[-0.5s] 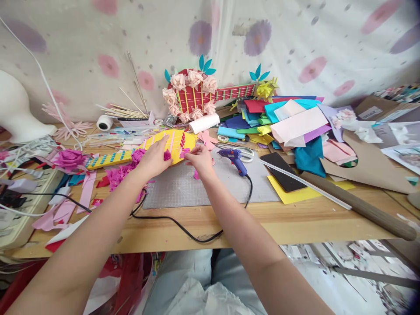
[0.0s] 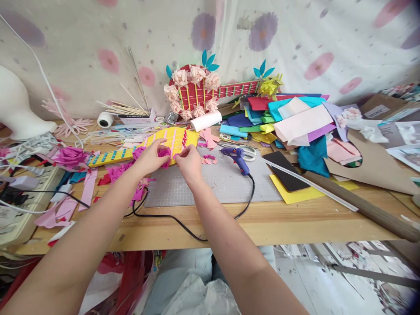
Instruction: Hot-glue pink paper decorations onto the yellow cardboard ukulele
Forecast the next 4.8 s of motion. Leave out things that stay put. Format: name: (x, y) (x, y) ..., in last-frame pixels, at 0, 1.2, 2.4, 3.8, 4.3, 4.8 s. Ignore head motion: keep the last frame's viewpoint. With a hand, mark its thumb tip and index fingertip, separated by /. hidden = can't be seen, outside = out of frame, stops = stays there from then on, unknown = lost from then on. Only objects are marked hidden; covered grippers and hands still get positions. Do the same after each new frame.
blue hot glue gun: (236, 156) (236, 156) (236, 156) (237, 153) (226, 166) (225, 165)
left hand: (170, 157)/(168, 140) (170, 158)/(168, 143) (200, 170)/(207, 162) (199, 170)/(199, 170) stops
right hand: (177, 156)/(183, 154) (177, 160)/(179, 154) (219, 172)/(222, 169) (233, 159)/(237, 159) (218, 171)/(219, 169) (218, 172)/(219, 170)

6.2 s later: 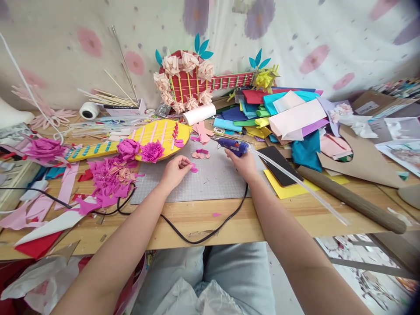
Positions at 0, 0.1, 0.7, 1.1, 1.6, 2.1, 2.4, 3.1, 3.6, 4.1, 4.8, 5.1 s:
pink paper petal: (192, 164) (193, 164) (192, 158) (194, 155) (192, 161) (188, 158) (182, 160) (162, 162) (158, 158) hidden hidden hidden
left hand: (194, 165)/(191, 164) (194, 166)/(192, 163) (190, 161)/(191, 161) (192, 157)/(191, 157) (193, 159)/(191, 156) (187, 160)/(186, 148) (164, 167)/(167, 142) (157, 154)/(158, 135) (157, 153)/(156, 135) (154, 160)/(156, 135) (152, 159)/(157, 137) (148, 159)/(156, 138)
right hand: (225, 150)/(228, 154) (226, 149)/(229, 154) (228, 156)/(238, 154) (211, 164)/(223, 169) (192, 162)/(195, 159) (192, 150)/(197, 152) (179, 160)/(187, 160) (158, 164)/(171, 152) (155, 163)/(166, 153) (160, 156)/(170, 151) (161, 156)/(167, 153) (168, 153)/(174, 149)

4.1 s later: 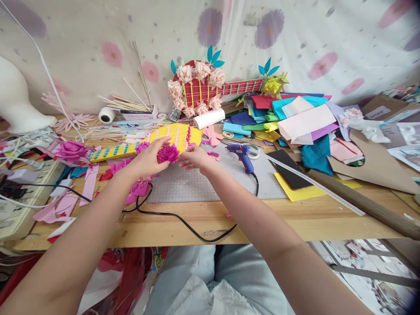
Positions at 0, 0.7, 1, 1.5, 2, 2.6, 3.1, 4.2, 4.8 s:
left hand: (170, 162)/(172, 138) (168, 160)/(173, 140) (164, 161)/(172, 140) (185, 160)/(196, 157) (208, 174)/(206, 172) (209, 174)/(207, 167) (206, 169)/(204, 161) (206, 164)/(202, 161) (204, 169)/(203, 162)
right hand: (176, 157)/(185, 153) (177, 158)/(182, 155) (183, 155)/(189, 151) (224, 166)/(231, 164) (249, 167)/(254, 170) (212, 172)/(210, 165) (210, 170)/(206, 162) (206, 170)/(210, 161) (210, 167)/(214, 160)

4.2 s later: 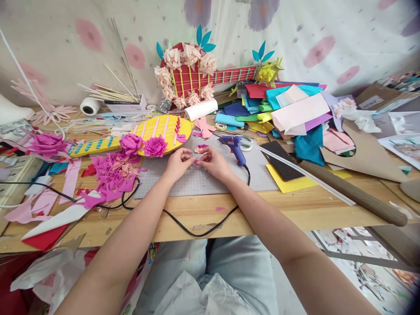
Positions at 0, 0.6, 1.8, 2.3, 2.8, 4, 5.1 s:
blue hot glue gun: (234, 144) (234, 144) (234, 144) (232, 142) (220, 151) (219, 152) (230, 144)
right hand: (196, 163)/(200, 154) (200, 160)/(204, 153) (215, 163)/(217, 159) (225, 147)/(231, 151) (213, 158)/(217, 160) (212, 159)/(215, 160) (224, 149)/(229, 151)

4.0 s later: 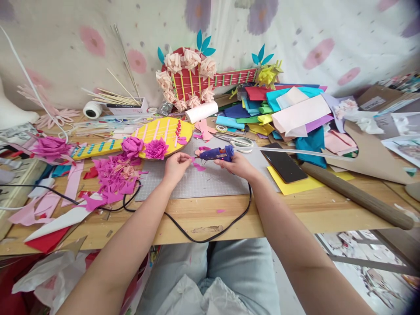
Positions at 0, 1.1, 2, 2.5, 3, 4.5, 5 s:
blue hot glue gun: (219, 154) (231, 146) stops
pink paper petal: (192, 158) (199, 161) (197, 157) (195, 154) (190, 159) (165, 156) (164, 154)
left hand: (194, 159)/(191, 159) (200, 162)/(197, 156) (193, 175)/(200, 147) (194, 166)/(189, 152) (178, 159)/(178, 135) (162, 150)/(159, 129) (161, 151)/(158, 131)
right hand: (213, 161)/(216, 162) (224, 151)/(230, 153) (195, 171)/(198, 163) (195, 165)/(201, 157) (193, 158)/(195, 152) (167, 156)/(174, 150) (165, 154)/(171, 148)

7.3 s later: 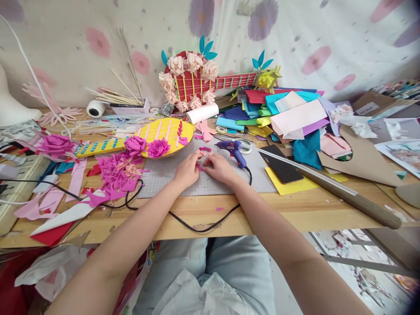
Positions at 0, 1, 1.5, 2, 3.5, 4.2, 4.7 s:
blue hot glue gun: (233, 149) (233, 149) (233, 149) (233, 149) (217, 156) (217, 156) (225, 150)
pink paper petal: (199, 167) (200, 159) (200, 159) (200, 158) (192, 161) stops
left hand: (195, 169)/(205, 157) (200, 160)/(198, 160) (202, 164)/(198, 162) (201, 159)/(197, 160) (193, 161)/(191, 165) stops
right hand: (203, 167)/(205, 166) (201, 160)/(206, 154) (201, 164)/(203, 155) (202, 162)/(206, 158) (211, 164)/(214, 165) (210, 163)/(214, 165) (217, 155)/(220, 158)

